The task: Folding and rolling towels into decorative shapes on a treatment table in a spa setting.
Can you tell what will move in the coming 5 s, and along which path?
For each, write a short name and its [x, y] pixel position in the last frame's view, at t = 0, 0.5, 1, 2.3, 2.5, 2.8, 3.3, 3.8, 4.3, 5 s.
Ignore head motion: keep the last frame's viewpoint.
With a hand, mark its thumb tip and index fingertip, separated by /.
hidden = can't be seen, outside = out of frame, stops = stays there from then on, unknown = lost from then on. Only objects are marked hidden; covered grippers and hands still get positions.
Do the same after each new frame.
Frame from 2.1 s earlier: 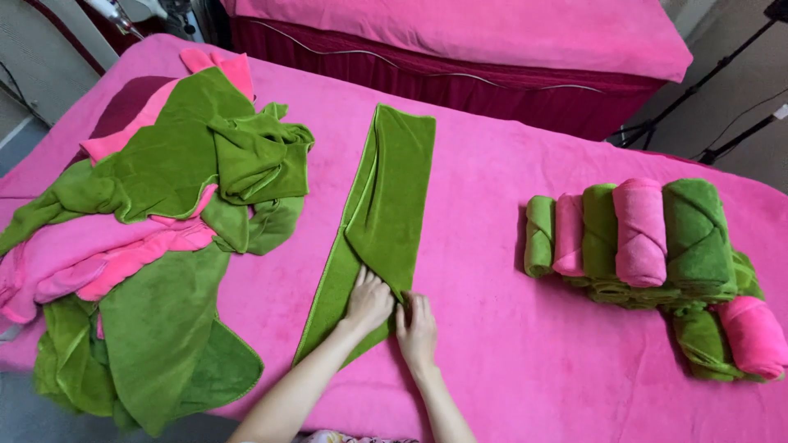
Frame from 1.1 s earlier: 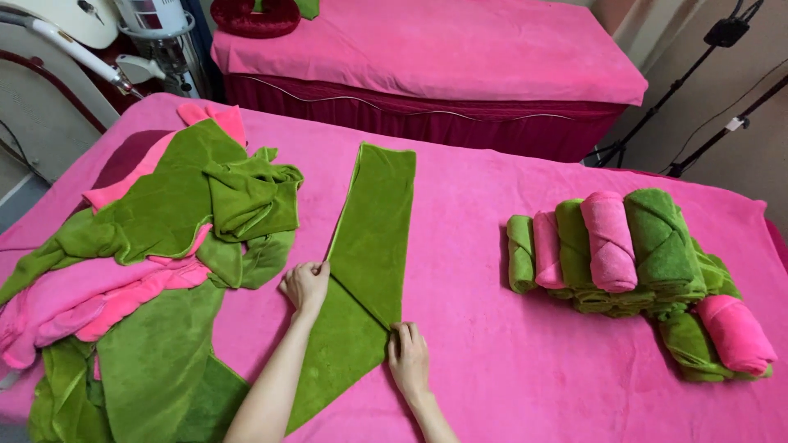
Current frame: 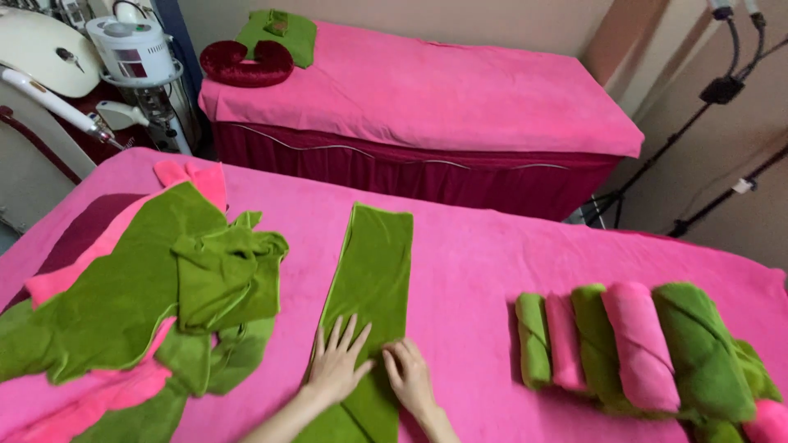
green towel: [367, 326] [367, 314] [371, 301] [364, 335] [360, 352] [363, 346] [371, 375] [371, 370] [370, 372] [362, 366]
left hand: [375, 362]/[367, 324] [364, 247]/[341, 247] [364, 220]/[346, 215] [366, 308]/[358, 282] [351, 309]/[337, 284] [363, 352]/[360, 326] [367, 353]/[364, 328] [369, 359]/[365, 331] [367, 357]/[361, 328] [375, 321]/[367, 296]
right hand: [386, 356]/[383, 350] [377, 338]/[376, 329] [379, 335]/[378, 327] [382, 335]/[378, 328] [379, 336]/[375, 325] [365, 392]/[365, 363] outside/[386, 427] [359, 431]/[367, 394] outside/[377, 442] [377, 342]/[380, 318]

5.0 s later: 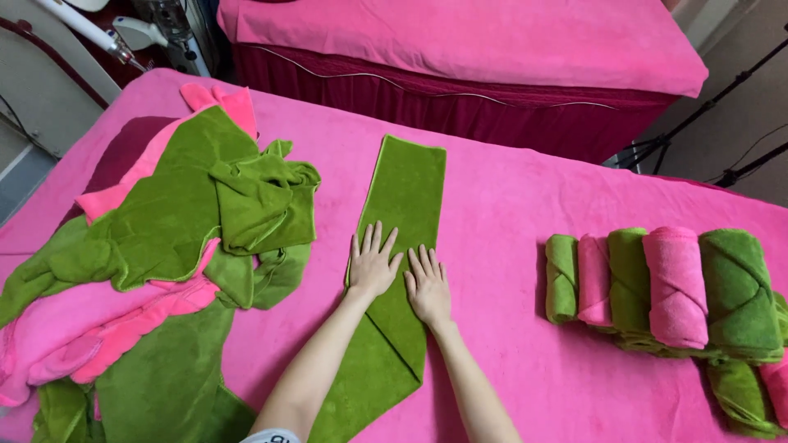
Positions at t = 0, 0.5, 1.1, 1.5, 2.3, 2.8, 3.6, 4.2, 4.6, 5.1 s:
green towel: [390, 293] [387, 296] [391, 280] [392, 290] [384, 276] [385, 274] [389, 274] [385, 303] [383, 315] [382, 330]
left hand: [404, 252]/[397, 229] [397, 246]/[387, 223] [388, 290]/[389, 257] [391, 280]/[387, 265] [369, 220]/[361, 216] [378, 203]/[366, 205] [371, 196]/[362, 191] [365, 210]/[364, 203] [360, 214]/[357, 205] [356, 233]/[354, 220]
right hand: [406, 272]/[409, 250] [403, 273]/[408, 250] [404, 267]/[407, 245] [404, 269]/[408, 245] [419, 234]/[424, 236] [423, 216]/[427, 222] [431, 214]/[433, 211] [447, 222]/[450, 218] [456, 228]/[462, 223] [466, 242]/[472, 237]

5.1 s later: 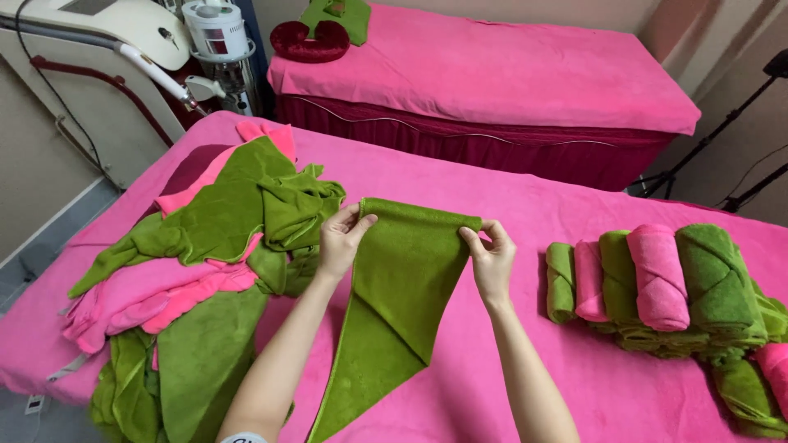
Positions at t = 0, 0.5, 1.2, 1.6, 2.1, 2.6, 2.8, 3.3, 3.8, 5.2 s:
green towel: [394, 302] [404, 297] [459, 191] [433, 312] [438, 312] [439, 305] [441, 309] [438, 306] [436, 311] [443, 333]
left hand: [375, 220]/[373, 210] [385, 237]/[373, 195] [390, 208]/[413, 200] [360, 387]/[371, 353] [360, 360]/[352, 333] [357, 379]/[340, 347] [355, 376]/[351, 356] [387, 356]/[369, 363] [388, 369]/[374, 362] [428, 214]/[411, 200]
right hand: [465, 228]/[470, 225] [477, 223]/[493, 204] [527, 243]/[509, 234] [449, 397]/[440, 387] [445, 395]/[437, 389] [443, 389]/[441, 389] [451, 394]/[446, 389] [465, 393]/[451, 375] [467, 398]/[454, 382] unknown

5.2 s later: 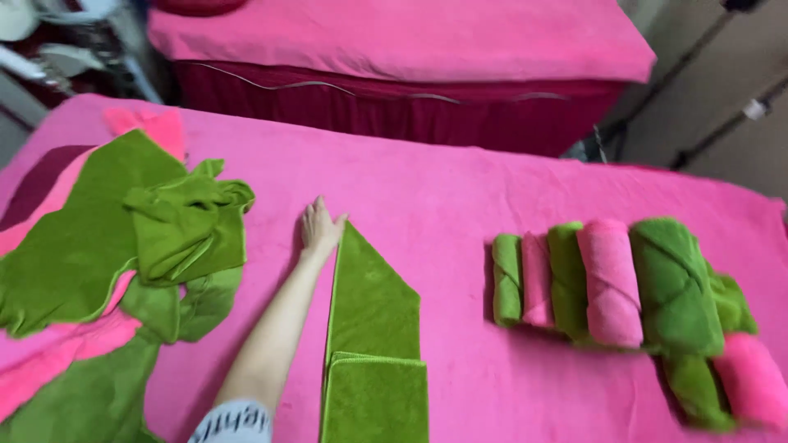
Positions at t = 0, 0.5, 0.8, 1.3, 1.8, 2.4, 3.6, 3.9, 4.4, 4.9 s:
green towel: [376, 351] [372, 340] [365, 355] [372, 374] stops
left hand: [349, 213]/[327, 197] [352, 356]/[330, 322] [344, 356]/[316, 325] [335, 385]/[306, 352] [374, 421]/[361, 386] [375, 416]/[361, 379] [393, 442]/[373, 413] [393, 440]/[372, 411] outside outside

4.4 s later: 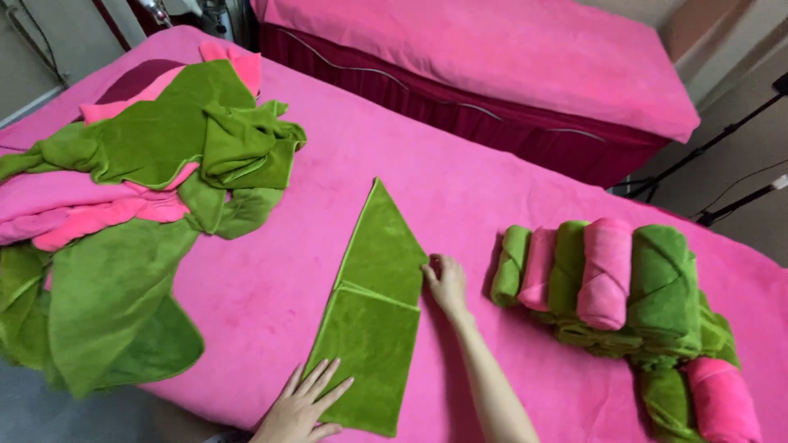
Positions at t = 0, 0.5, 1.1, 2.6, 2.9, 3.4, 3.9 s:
left hand: [342, 429]/[350, 378] [326, 430]/[342, 387] [315, 386]/[304, 376] [352, 382]/[356, 346] [376, 349]/[377, 312] [310, 433]/[332, 404] [312, 394]/[320, 376]
right hand: [423, 265]/[430, 257] [360, 412]/[376, 364] [383, 330]/[391, 306] [367, 339]/[374, 312] [374, 339]/[381, 310] [360, 438]/[365, 412] [378, 412]/[383, 400]

